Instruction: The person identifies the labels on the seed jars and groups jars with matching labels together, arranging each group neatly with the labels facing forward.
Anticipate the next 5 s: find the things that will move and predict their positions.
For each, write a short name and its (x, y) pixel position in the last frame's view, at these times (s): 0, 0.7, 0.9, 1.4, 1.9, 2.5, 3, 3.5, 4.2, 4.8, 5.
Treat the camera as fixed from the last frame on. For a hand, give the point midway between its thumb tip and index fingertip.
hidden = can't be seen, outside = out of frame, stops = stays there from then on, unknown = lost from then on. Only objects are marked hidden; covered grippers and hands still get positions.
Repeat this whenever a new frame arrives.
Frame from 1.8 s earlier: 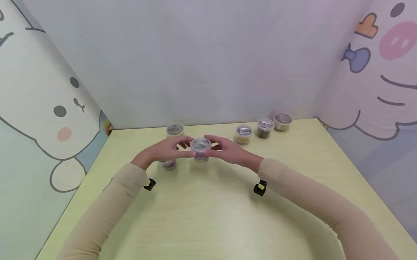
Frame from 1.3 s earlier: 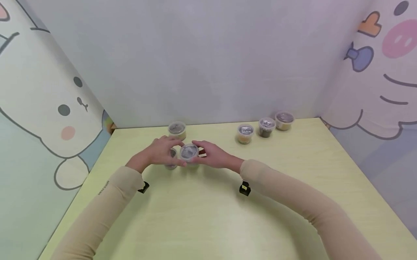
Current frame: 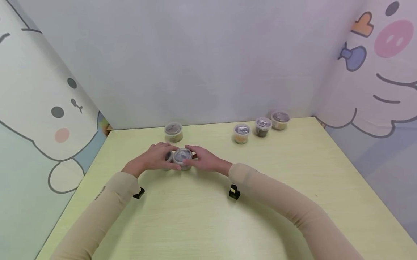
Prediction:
seed jar with orange label: (242, 133) (242, 133) (242, 133) (242, 133) (242, 133) (241, 133) (241, 133) (241, 133) (238, 129) (234, 126) (232, 130)
left hand: (178, 160) (181, 155) (190, 149) (222, 138) (237, 124) (238, 128) (237, 128) (237, 128) (234, 123) (229, 118) (226, 122)
right hand: (183, 154) (194, 152) (208, 149) (249, 145) (250, 128) (246, 131) (246, 131) (246, 131) (243, 126) (241, 120) (239, 123)

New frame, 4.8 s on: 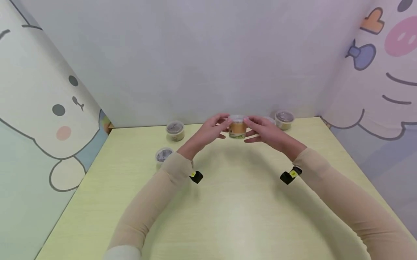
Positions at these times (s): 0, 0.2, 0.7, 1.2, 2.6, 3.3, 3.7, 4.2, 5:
seed jar with orange label: (237, 126) (235, 130) (228, 139) (227, 139) (224, 140) (223, 140) (222, 138) (223, 140) (217, 135)
left hand: (232, 118) (229, 121) (224, 132) (222, 133) (218, 134) (216, 134) (215, 132) (216, 134) (211, 129)
right hand: (244, 120) (242, 123) (236, 132) (235, 132) (231, 132) (231, 132) (231, 130) (230, 131) (224, 127)

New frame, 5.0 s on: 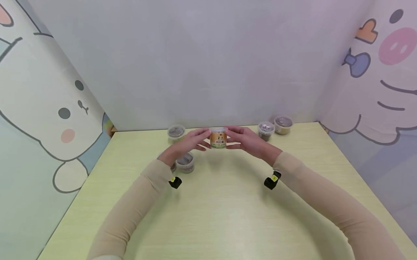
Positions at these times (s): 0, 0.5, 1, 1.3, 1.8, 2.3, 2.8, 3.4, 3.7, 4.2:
seed jar with orange label: (218, 138) (207, 129) (198, 129) (194, 131) stops
left hand: (212, 132) (200, 124) (192, 127) (188, 129) (184, 130) unknown
right hand: (224, 130) (211, 123) (201, 124) (197, 127) (196, 129) (197, 129) (197, 130) (208, 126) (228, 125) (269, 121)

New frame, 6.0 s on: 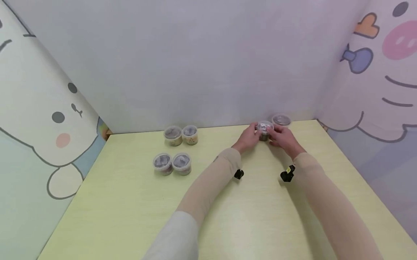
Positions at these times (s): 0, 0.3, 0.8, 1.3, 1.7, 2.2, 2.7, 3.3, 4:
seed jar with purple label: (264, 131) (264, 131) (260, 135) (254, 134) (238, 136) (224, 142) (217, 146) (217, 149) (218, 150)
left hand: (261, 126) (261, 127) (259, 130) (251, 128) (232, 129) (217, 133) (211, 136) (211, 141) (212, 141)
right hand: (270, 127) (269, 127) (267, 130) (263, 128) (246, 129) (231, 134) (224, 139) (224, 143) (225, 142)

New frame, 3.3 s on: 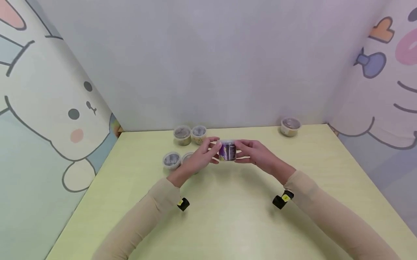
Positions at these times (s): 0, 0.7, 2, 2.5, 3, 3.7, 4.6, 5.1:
seed jar with purple label: (227, 150) (227, 151) (224, 150) (226, 150) (224, 150) (223, 150) (215, 152) (213, 158)
left hand: (221, 142) (221, 141) (217, 141) (220, 142) (217, 141) (217, 142) (209, 151) (206, 157)
right hand: (234, 144) (234, 143) (231, 142) (229, 144) (231, 143) (228, 144) (217, 148) (213, 156)

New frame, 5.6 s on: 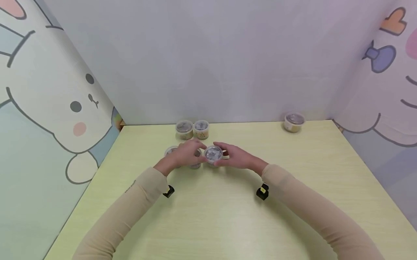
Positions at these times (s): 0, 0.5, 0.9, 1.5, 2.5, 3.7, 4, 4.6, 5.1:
wide jar of tan seeds: (294, 122) (294, 122) (294, 122) (294, 122) (294, 122) (290, 126) (286, 130) stops
left hand: (207, 155) (205, 155) (204, 155) (204, 155) (261, 139) (280, 127) (280, 130) stops
right hand: (213, 154) (212, 153) (212, 153) (212, 152) (314, 126) (300, 119) (296, 124) (296, 126) (295, 127)

